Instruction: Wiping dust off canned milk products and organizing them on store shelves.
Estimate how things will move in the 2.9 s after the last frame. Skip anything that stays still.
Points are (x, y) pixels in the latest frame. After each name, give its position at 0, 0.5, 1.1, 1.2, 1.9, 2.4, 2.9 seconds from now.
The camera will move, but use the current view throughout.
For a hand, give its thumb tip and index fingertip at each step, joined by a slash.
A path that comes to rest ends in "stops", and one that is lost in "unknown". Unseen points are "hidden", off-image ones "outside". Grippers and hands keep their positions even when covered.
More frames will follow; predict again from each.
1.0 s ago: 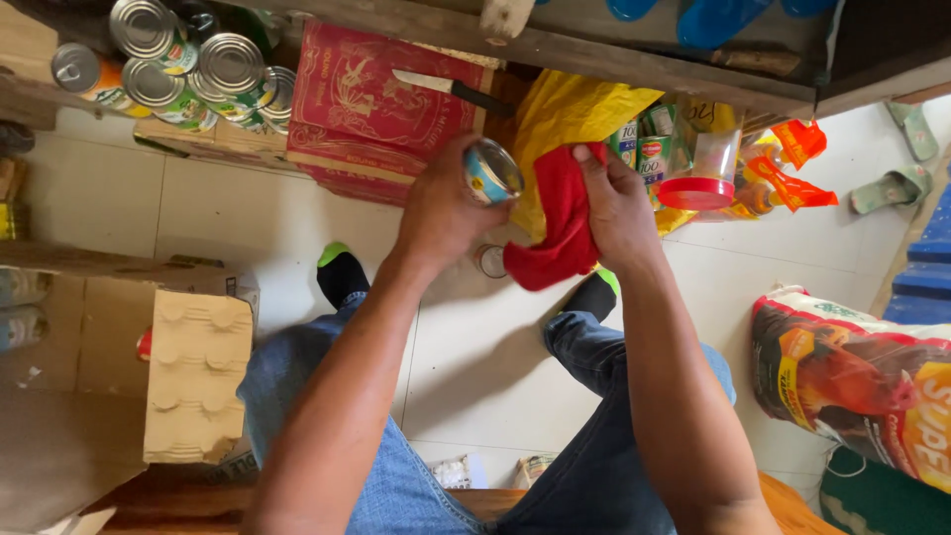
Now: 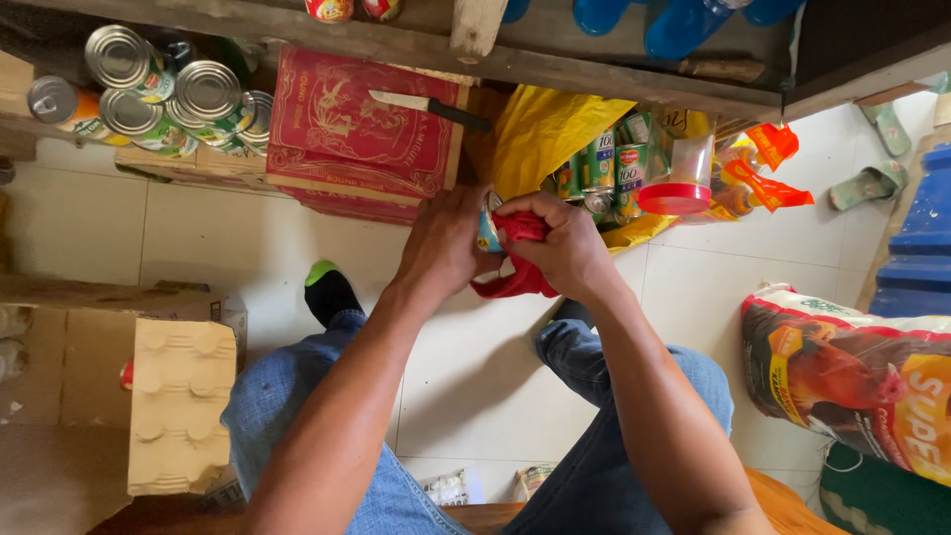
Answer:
red cloth: (520, 253) (532, 252) (539, 262) (533, 264) (540, 237) (519, 257) (528, 248)
left hand: (476, 242)/(495, 185) (505, 256)/(495, 187) (504, 258)/(506, 191) (502, 257)/(504, 190) (503, 261)/(503, 199) (473, 245)/(496, 197) (492, 259)/(507, 200)
right hand: (507, 243)/(503, 214) (526, 251)/(514, 220) (525, 232)/(532, 211) (524, 239)/(527, 218) (533, 222)/(543, 193) (510, 244)/(505, 221) (518, 235)/(513, 215)

